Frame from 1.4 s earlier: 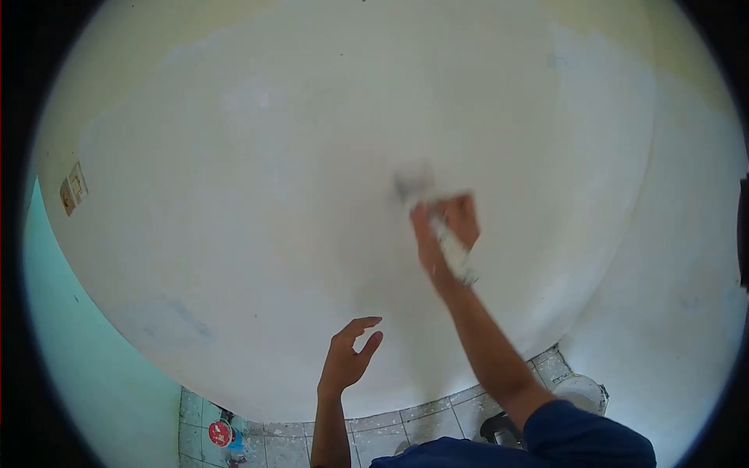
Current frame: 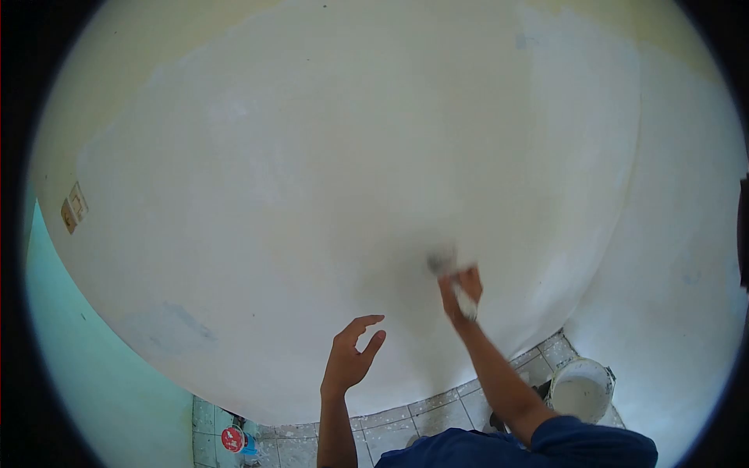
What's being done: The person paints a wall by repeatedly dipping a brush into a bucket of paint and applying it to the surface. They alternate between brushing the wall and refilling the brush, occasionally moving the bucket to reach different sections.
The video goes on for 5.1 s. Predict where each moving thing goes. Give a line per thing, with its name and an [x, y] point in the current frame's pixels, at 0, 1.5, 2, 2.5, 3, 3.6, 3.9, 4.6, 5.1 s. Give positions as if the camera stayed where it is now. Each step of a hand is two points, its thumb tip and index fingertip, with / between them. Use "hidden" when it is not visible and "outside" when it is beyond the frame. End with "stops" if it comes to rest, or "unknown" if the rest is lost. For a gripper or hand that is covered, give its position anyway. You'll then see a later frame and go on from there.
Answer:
white paintbrush: [454, 284] [376, 331] [297, 203] [504, 358] [603, 414] [584, 389] [574, 392] [617, 383] [606, 275]
left hand: [383, 332]/[382, 318] [307, 355]/[306, 341] [296, 355]/[295, 341] [375, 360]/[375, 349] [544, 381]/[543, 375] [561, 408]/[560, 391] [559, 408]/[560, 391] [557, 382]/[551, 375] [463, 346]/[456, 336]
right hand: [446, 273]/[452, 273] [368, 328]/[372, 330] [281, 195]/[298, 201] [500, 352]/[506, 348] [604, 406]/[608, 405] [578, 390]/[582, 384] [568, 393]/[571, 388] [622, 378]/[617, 376] [615, 269]/[609, 265]

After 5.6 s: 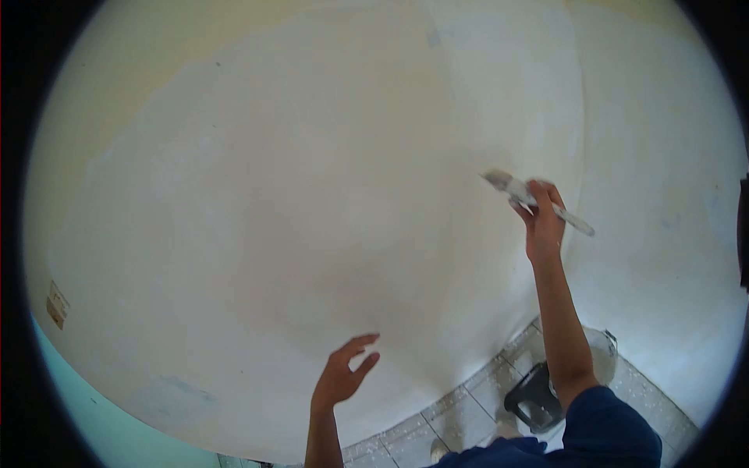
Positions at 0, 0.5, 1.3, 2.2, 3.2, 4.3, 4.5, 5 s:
white paintbrush: [532, 200] [542, 129] [526, 135] [523, 158] [485, 85] [539, 302] [572, 357] [560, 371]
left hand: [377, 354]/[376, 337] [421, 304]/[418, 286] [475, 216]/[466, 205] [480, 224]/[471, 213] [468, 240]/[458, 230] [466, 300]/[463, 293] [510, 347]/[510, 338] [529, 383]/[529, 372]
right hand: [535, 182]/[531, 184] [535, 107]/[530, 119] [514, 132]/[521, 138] [503, 156]/[507, 158] [471, 80]/[479, 86] [534, 294]/[538, 284] [565, 352]/[573, 346] [554, 372]/[556, 367]

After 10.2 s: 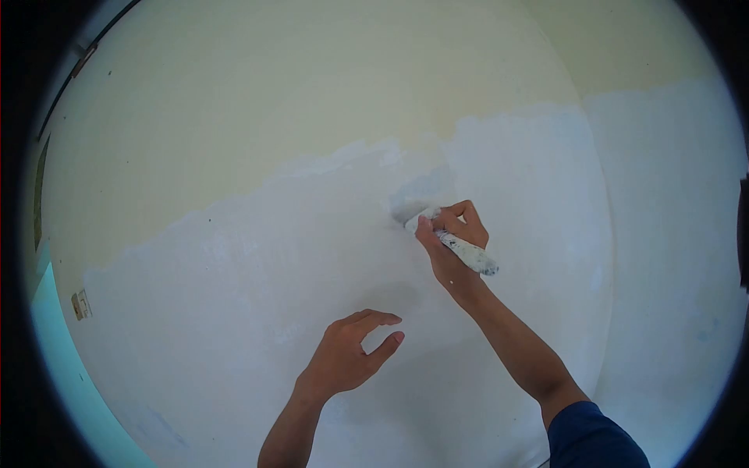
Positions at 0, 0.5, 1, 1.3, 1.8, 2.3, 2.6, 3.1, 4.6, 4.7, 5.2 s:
white paintbrush: [442, 235] [465, 187] [475, 167] [507, 302] [446, 342] [478, 222] [508, 420] [433, 329] outside outside outside
left hand: [401, 334]/[398, 320] [407, 335]/[403, 323] [408, 336]/[406, 326] [367, 351]/[366, 341] unknown
right hand: [420, 224]/[428, 227] [444, 182]/[454, 188] [456, 160]/[467, 170] [492, 287]/[500, 296] [434, 334]/[441, 341] [467, 216]/[474, 225] [499, 411]/[503, 416] [422, 319]/[432, 327] outside outside outside

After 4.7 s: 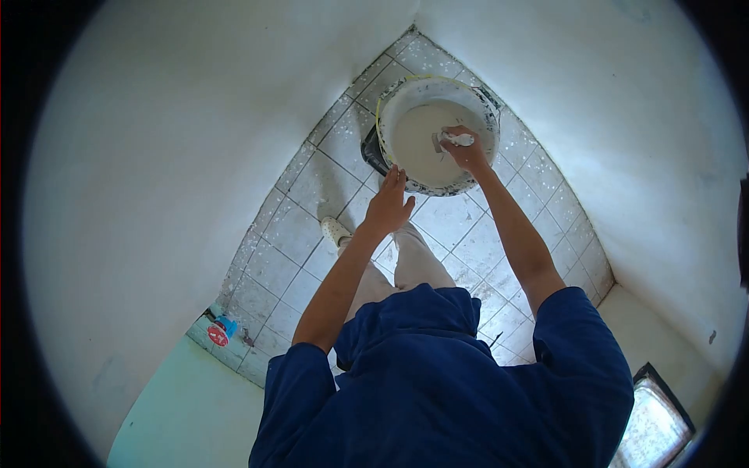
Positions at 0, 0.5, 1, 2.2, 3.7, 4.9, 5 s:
white paintbrush: [452, 140] [440, 147] [487, 142] hidden [127, 67] hidden [168, 127]
left hand: [412, 199]/[400, 171] [409, 203]/[401, 175] [317, 213]/[307, 195] [82, 289]/[72, 261] [77, 263]/[71, 238] [95, 296]/[87, 274] [95, 298]/[87, 276]
right hand: [441, 142]/[445, 130] [429, 149]/[429, 142] [499, 135]/[489, 130] unknown

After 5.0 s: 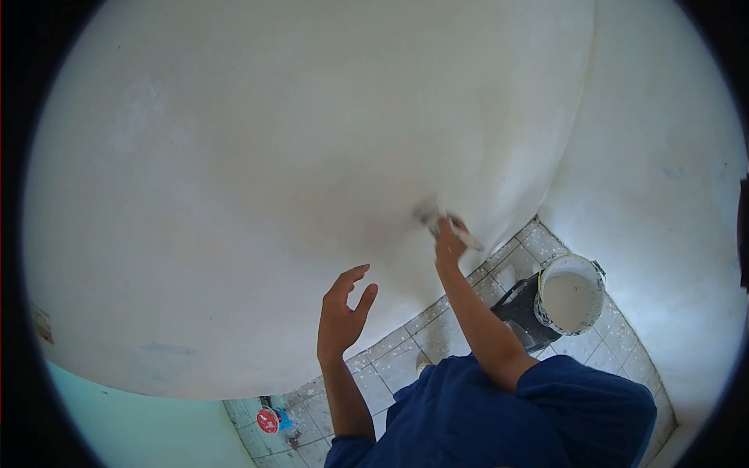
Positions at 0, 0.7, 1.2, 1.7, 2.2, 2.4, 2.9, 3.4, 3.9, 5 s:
white paintbrush: [446, 226] [439, 267] [409, 223] [370, 192] [501, 281] [572, 302] [577, 300] [575, 301] [596, 266] [498, 172]
left hand: [377, 285]/[367, 267] [363, 299]/[355, 280] [338, 305]/[331, 287] [327, 326]/[322, 307] [388, 322]/[384, 305] [477, 311]/[474, 298] [548, 325]/[550, 307] [553, 326]/[549, 311] [513, 295]/[501, 284] [427, 306]/[416, 292]
right hand: [442, 217]/[446, 213] [435, 256]/[439, 255] [403, 215]/[413, 207] [356, 171]/[370, 160] [494, 269]/[499, 265] [568, 291]/[572, 288] [572, 299]/[575, 294] [570, 296]/[570, 296] [596, 261]/[594, 257] [496, 160]/[500, 158]

